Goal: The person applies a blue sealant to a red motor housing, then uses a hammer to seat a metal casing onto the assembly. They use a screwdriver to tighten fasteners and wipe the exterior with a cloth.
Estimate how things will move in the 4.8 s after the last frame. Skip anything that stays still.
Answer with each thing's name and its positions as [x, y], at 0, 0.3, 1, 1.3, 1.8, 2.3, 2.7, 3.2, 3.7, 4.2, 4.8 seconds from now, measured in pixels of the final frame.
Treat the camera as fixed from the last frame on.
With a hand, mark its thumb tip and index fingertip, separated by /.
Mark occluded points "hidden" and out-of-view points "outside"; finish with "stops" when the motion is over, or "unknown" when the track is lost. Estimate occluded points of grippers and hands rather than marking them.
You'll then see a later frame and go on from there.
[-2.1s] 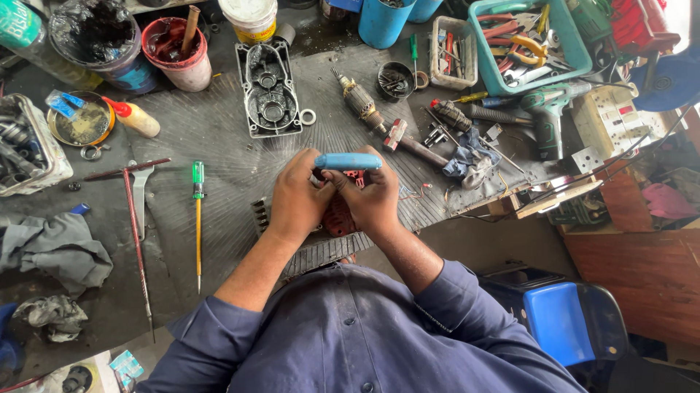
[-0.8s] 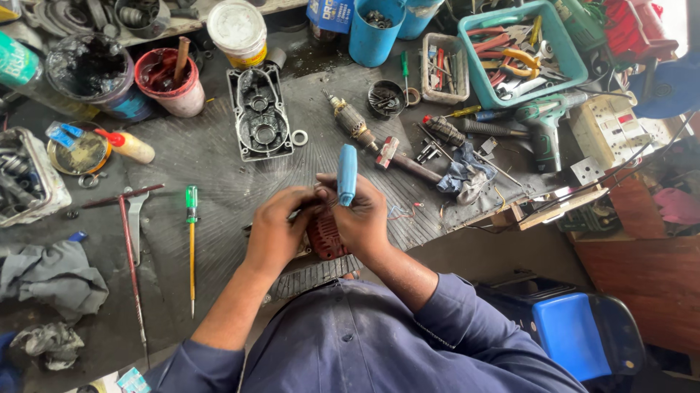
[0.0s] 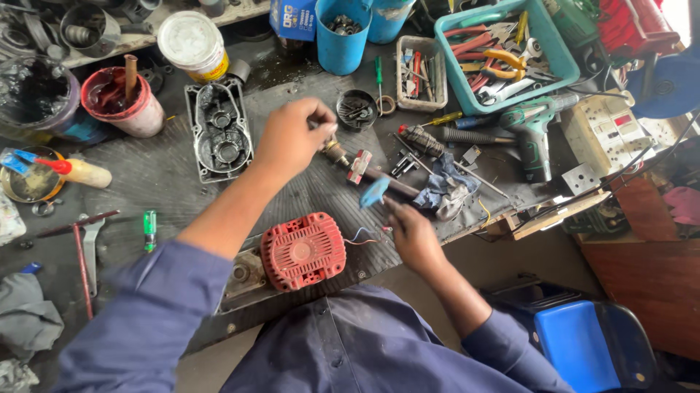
grey metal casing with red motor housing: [287, 258] [287, 258] [276, 261] [276, 265] [266, 262] [258, 244] [257, 233] [271, 211] [252, 257] [266, 252] [270, 254]
small dark bolt: [314, 122] [333, 103] hidden hidden hidden hidden hidden hidden hidden hidden hidden
left hand: [333, 128]/[330, 125] [349, 111]/[344, 101] [285, 297]/[247, 234] [281, 302]/[247, 239] [227, 300]/[186, 249] [202, 313]/[184, 285] [199, 263]/[163, 228] [194, 308]/[181, 276] [138, 326]/[124, 305] [145, 323]/[130, 323] [63, 337]/[47, 343]
right hand: [390, 218]/[387, 197] [409, 223]/[397, 202] [307, 289]/[250, 222] [309, 294]/[253, 233] [297, 271]/[294, 217] [259, 315]/[269, 245] [291, 282]/[290, 220] [306, 218]/[303, 180] [271, 313]/[272, 250] [303, 289]/[321, 205] [375, 242]/[397, 220]

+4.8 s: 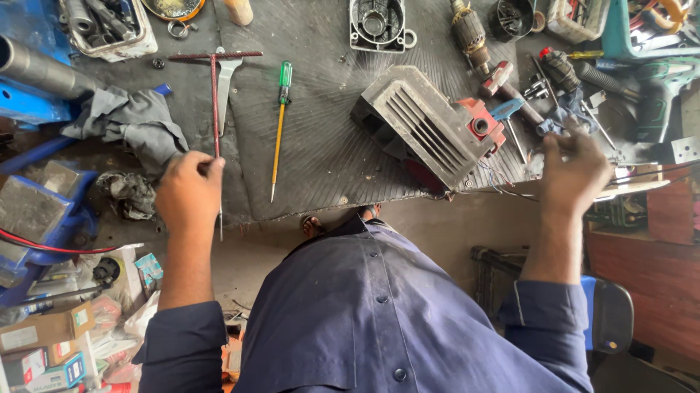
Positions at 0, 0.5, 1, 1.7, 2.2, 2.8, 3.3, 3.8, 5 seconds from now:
red and steel hammer with dark handle: [510, 92] [510, 92] [510, 92] [510, 92] [510, 92] [510, 92] [510, 92] [511, 97] [671, 72]
long blue rod: [55, 145] [55, 145] [85, 141] [156, 78] [331, 209] [392, 203] [409, 205] [418, 205] hidden
left hand: [217, 158]/[203, 159] [164, 90]/[142, 94] [185, 70]/[175, 71] [184, 101]/[164, 81] [296, 232]/[280, 224] [382, 221]/[376, 213] [389, 215]/[389, 213] [398, 212]/[389, 205] unknown
right hand: [539, 139]/[568, 123] [538, 158]/[546, 156] [539, 164]/[551, 167] [524, 172]/[549, 155] [507, 169]/[528, 157] [426, 176]/[425, 154] [429, 208]/[418, 183] [533, 134]/[545, 113] [647, 65]/[656, 64]

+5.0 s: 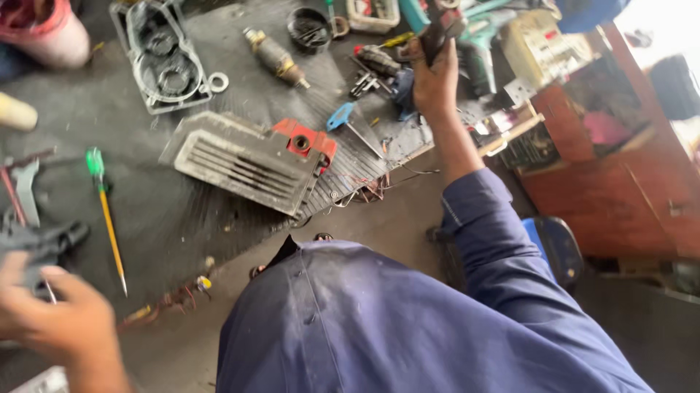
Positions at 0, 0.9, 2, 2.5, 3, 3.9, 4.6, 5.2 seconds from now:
grey metal casing with red motor housing: [252, 162] [252, 162] [252, 162] [252, 162] [252, 162] [243, 147] [235, 147] [235, 147]
red and steel hammer with dark handle: [440, 33] [339, 128] [339, 140] [200, 343] [196, 320] [227, 257] [216, 275] [254, 328]
red-tipped mallet with steel shaft and black grip: hidden [422, 55] [471, 13] [292, 270] [265, 256] [283, 218] [268, 231] [272, 232]
right hand: [409, 34]/[417, 31] [445, 59]/[439, 42] [496, 8]/[466, 5] [317, 284]/[297, 270] [315, 204]/[300, 187] [279, 222]/[251, 219] [281, 237]/[263, 218] [281, 233]/[277, 221]

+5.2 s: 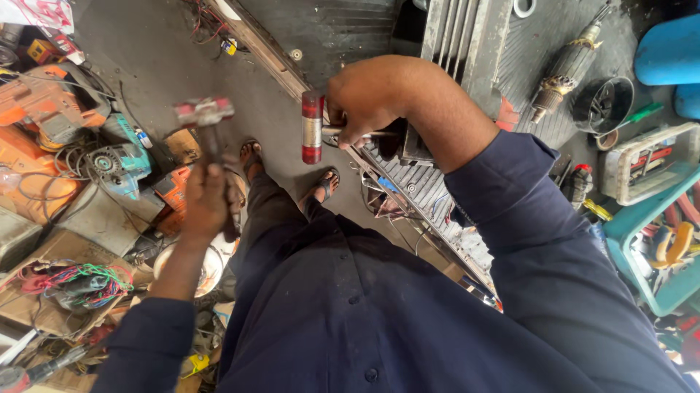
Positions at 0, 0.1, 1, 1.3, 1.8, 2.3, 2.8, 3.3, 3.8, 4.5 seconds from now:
grey metal casing with red motor housing: [459, 55] [459, 55] [459, 55] [459, 55] [459, 55] [459, 55] [459, 55] [453, 72] [482, 47] [486, 60]
red and steel hammer with dark handle: [211, 142] [170, 150] [289, 166] [92, 170] [194, 153] [165, 125] [187, 74] [170, 23] outside outside
red-tipped mallet with steel shaft and black grip: [334, 131] [333, 129] [344, 142] [341, 129] [339, 119] [252, 144] [294, 121] [278, 94] [250, 47] [244, 18]
left hand: [212, 162]/[232, 156] [170, 170]/[201, 163] [278, 189]/[292, 214] [141, 192]/[187, 188] [204, 182]/[229, 193] [209, 168]/[210, 135] [210, 134]/[201, 114] [190, 87]/[187, 79] [167, 11]/outside outside
right hand: [345, 149]/[356, 139] [345, 149]/[355, 137] [355, 153]/[361, 146] [359, 145]/[363, 135] [355, 136]/[361, 124] [276, 151]/[276, 141] [330, 141]/[382, 107] [394, 159]/[510, 125] [469, 139]/[518, 139] [522, 131]/[539, 125]

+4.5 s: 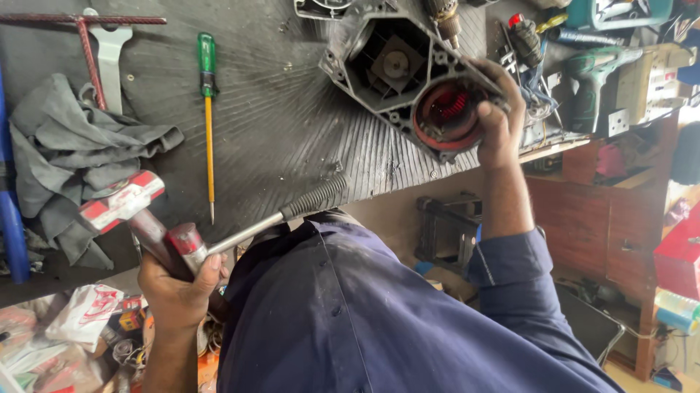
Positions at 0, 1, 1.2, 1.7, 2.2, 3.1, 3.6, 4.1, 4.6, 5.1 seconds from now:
grey metal casing with red motor housing: [413, 85] [416, 62] [418, 69] [415, 100] [407, 108] [397, 77] [406, 85] [414, 96] [390, 91] [390, 91]
red and steel hammer with dark handle: [148, 231] [184, 183] [77, 215] [85, 217] [129, 203] [108, 160] [250, 163] [305, 183] [326, 186] [362, 231]
red-tipped mallet with steel shaft and black grip: [271, 222] [343, 180] [256, 205] [251, 215] [275, 211] [216, 167] [207, 163] stops
left hand: [215, 256]/[192, 240] [296, 245]/[266, 218] [193, 266]/[175, 247] [194, 275]/[180, 257] [222, 269]/[198, 234] [140, 179]/[125, 190] [265, 194]/[259, 187] [316, 209]/[309, 206] [339, 211]/[333, 209] [392, 233]/[375, 228]
right hand: [486, 110]/[477, 63] [505, 68]/[472, 38] [505, 75]/[471, 41] [498, 107]/[461, 60] [492, 118]/[461, 74] [498, 95]/[471, 73] [477, 119]/[456, 127] [476, 148]/[440, 146] [510, 144]/[484, 129] [497, 172]/[510, 126]

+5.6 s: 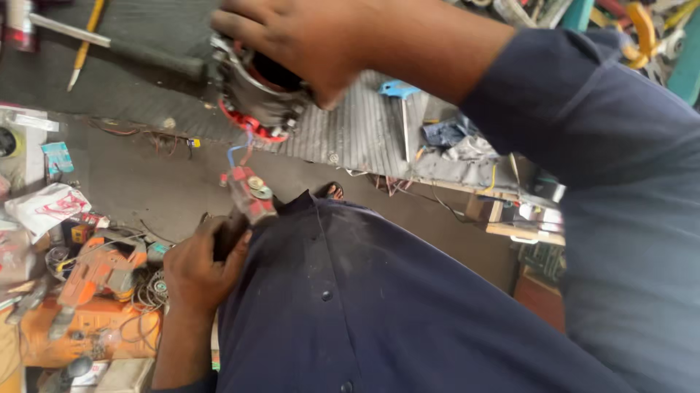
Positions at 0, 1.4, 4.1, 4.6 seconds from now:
grey metal casing with red motor housing: [260, 82] [289, 102] hidden hidden
red and steel hammer with dark handle: [241, 213] [260, 234] [180, 193] [248, 235]
left hand: [248, 233]/[224, 219] [263, 255]/[240, 241] [191, 214]/[157, 212] [219, 254]/[187, 240]
right hand: [333, 111]/[208, 13] [267, 173]/[252, 76] unknown

